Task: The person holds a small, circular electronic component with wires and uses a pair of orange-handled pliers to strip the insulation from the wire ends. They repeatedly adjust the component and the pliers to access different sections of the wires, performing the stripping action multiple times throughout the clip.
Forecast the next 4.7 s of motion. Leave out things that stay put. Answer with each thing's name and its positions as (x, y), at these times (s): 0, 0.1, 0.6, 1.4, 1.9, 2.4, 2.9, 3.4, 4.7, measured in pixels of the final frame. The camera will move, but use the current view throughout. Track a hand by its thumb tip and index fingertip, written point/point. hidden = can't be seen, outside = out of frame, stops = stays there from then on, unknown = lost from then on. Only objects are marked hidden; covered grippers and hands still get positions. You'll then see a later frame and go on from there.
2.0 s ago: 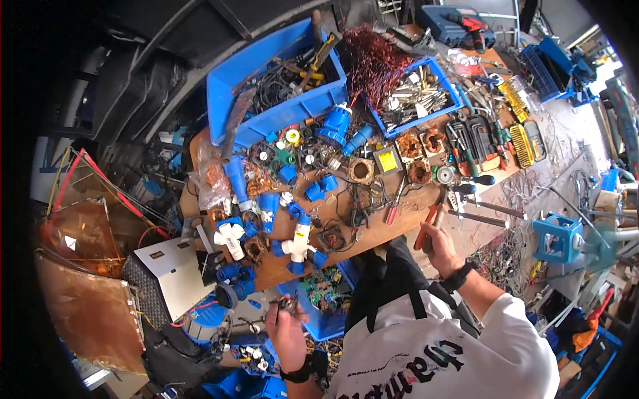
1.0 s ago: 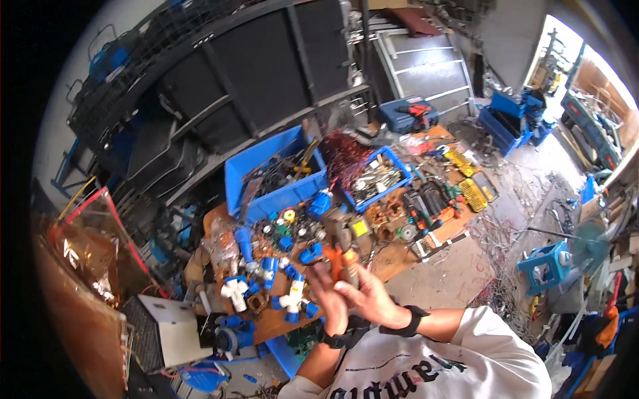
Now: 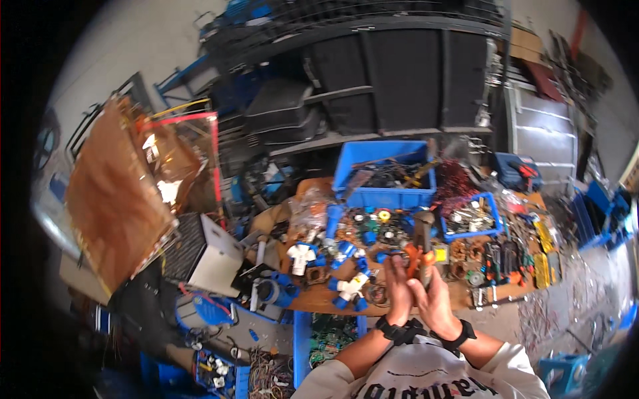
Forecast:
orange-handled pliers: (420, 251) (414, 249) (387, 253) (380, 254) (379, 255) (376, 258) (373, 261) (378, 242) (406, 244)
left hand: (396, 258)/(403, 259) (390, 260)/(404, 261) (372, 265)/(379, 266) (362, 264)/(384, 264) (365, 267)/(384, 263) (363, 270)/(380, 268) (363, 270)/(379, 268) (337, 255)/(354, 264) (348, 249)/(364, 246)
right hand: (410, 280)/(419, 271) (407, 279)/(417, 269) (387, 280)/(392, 271) (382, 278)/(391, 271) (384, 280)/(396, 273) (379, 281)/(389, 269) (377, 283)/(388, 279) (386, 278)/(395, 272) (406, 296)/(396, 247)

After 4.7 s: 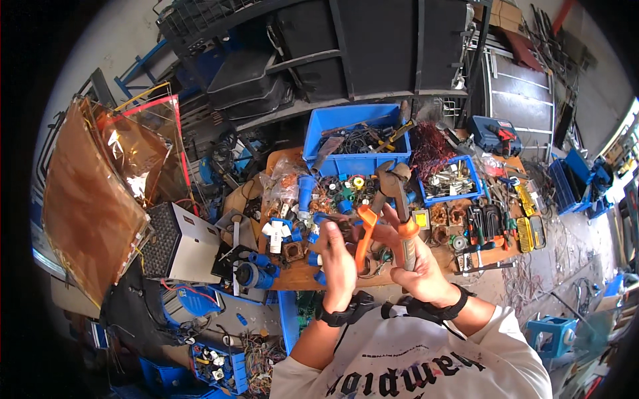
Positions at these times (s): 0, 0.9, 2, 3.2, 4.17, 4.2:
orange-handled pliers: (389, 214) (447, 263) (465, 246) (471, 248) (452, 252) (450, 253)
small circular electronic component: (336, 224) (388, 215) (426, 203) (417, 216) stops
left hand: (325, 224)/(342, 219) (380, 221)/(389, 198) (424, 213)/(423, 184) (413, 224)/(412, 198) (416, 227)/(411, 208) (417, 228)/(413, 209)
right hand: (393, 272)/(379, 219) (486, 299)/(439, 267) (507, 286)/(455, 260) (496, 282)/(466, 272) (475, 298)/(446, 256) (474, 299)/(446, 254)

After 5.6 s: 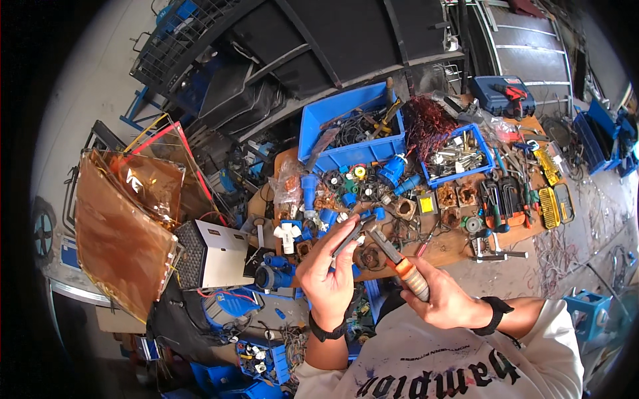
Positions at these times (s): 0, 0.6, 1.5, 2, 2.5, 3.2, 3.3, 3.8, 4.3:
small circular electronic component: (353, 236) (350, 241) (344, 246) (346, 249) (349, 251) (353, 243) (354, 241) (361, 247) (356, 249)
left hand: (352, 240)/(349, 223) (350, 244)/(345, 228) (340, 246)/(336, 230) (346, 252)/(337, 233) (346, 255)/(341, 237) (354, 248)/(344, 232) (356, 245)/(345, 229) (367, 249)/(356, 232) (357, 251)/(346, 233)
right hand: (406, 296)/(399, 265) (406, 290)/(402, 259) (404, 311)/(400, 299) (415, 318)/(399, 293) (408, 308)/(401, 285) (424, 310)/(407, 274) (424, 300)/(410, 266) (423, 297)/(422, 273) (426, 300)/(420, 272)

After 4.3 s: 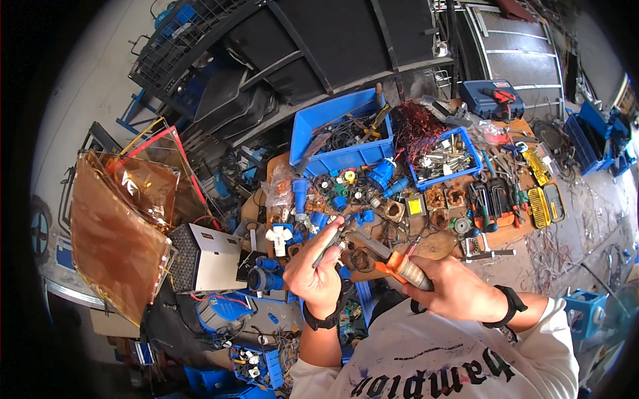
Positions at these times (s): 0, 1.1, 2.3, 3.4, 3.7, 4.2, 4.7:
orange-handled pliers: (390, 262) (397, 235) (392, 225) (367, 260) (370, 263) (372, 256) (379, 251)
small circular electronic component: (338, 239) hidden hidden hidden hidden (376, 246) (376, 246)
left hand: (340, 241)/(329, 224) (347, 235)/(340, 217) (356, 228)/(345, 214) (363, 272)/(371, 282) (364, 279)/(366, 287) (366, 267)/(367, 281) (368, 241)/(364, 234)
right hand: (409, 292)/(403, 264) (400, 271)/(399, 265) (388, 248)/(393, 252) (363, 262)/(364, 272) (366, 264)/(368, 271) (368, 266)/(367, 266) (376, 265)/(378, 258)

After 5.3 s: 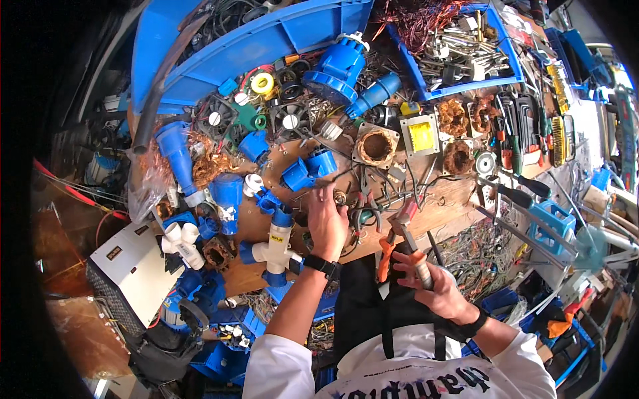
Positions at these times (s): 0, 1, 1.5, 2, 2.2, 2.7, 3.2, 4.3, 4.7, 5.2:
orange-handled pliers: (401, 244) (481, 390) hidden (556, 369) (543, 358) (518, 368) (503, 384) outside hidden hidden
small circular electronic component: (339, 199) (335, 366) outside hidden hidden hidden hidden outside outside outside
left hand: (344, 207)/(334, 187) outside unknown
right hand: (417, 297)/(403, 268) outside/(466, 384) outside (520, 390)/(527, 381) (511, 379)/(516, 372) (502, 397)/(500, 349) outside/(498, 364) outside/(485, 392) outside unknown

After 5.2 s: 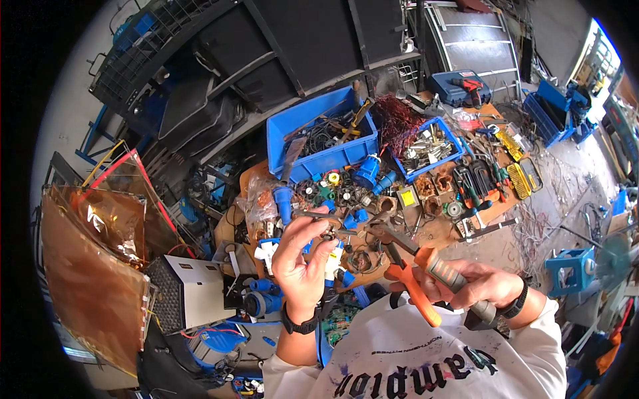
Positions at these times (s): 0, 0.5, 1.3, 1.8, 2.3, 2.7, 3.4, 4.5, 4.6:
orange-handled pliers: (410, 261) (401, 264) (393, 266) (385, 266) (388, 265) (391, 263) (390, 258) (398, 250) (399, 249)
small circular electronic component: (326, 230) (340, 231) (346, 233) (340, 234) (341, 232) (343, 229) (345, 223) stops
left hand: (337, 240)/(324, 222) (345, 239)/(339, 226) (349, 239)/(344, 229) (346, 238)/(338, 231) (345, 237)/(337, 232) (348, 236)/(339, 230) (350, 231)/(341, 224) (356, 229)/(351, 219) (357, 228)/(352, 219)
right hand: (452, 307)/(429, 293) (438, 312)/(413, 298) (419, 317)/(407, 300) (407, 311)/(386, 281) (411, 311)/(386, 275) (413, 307)/(393, 278) (408, 300)/(394, 273) (402, 275)/(405, 246) (400, 272)/(402, 242)

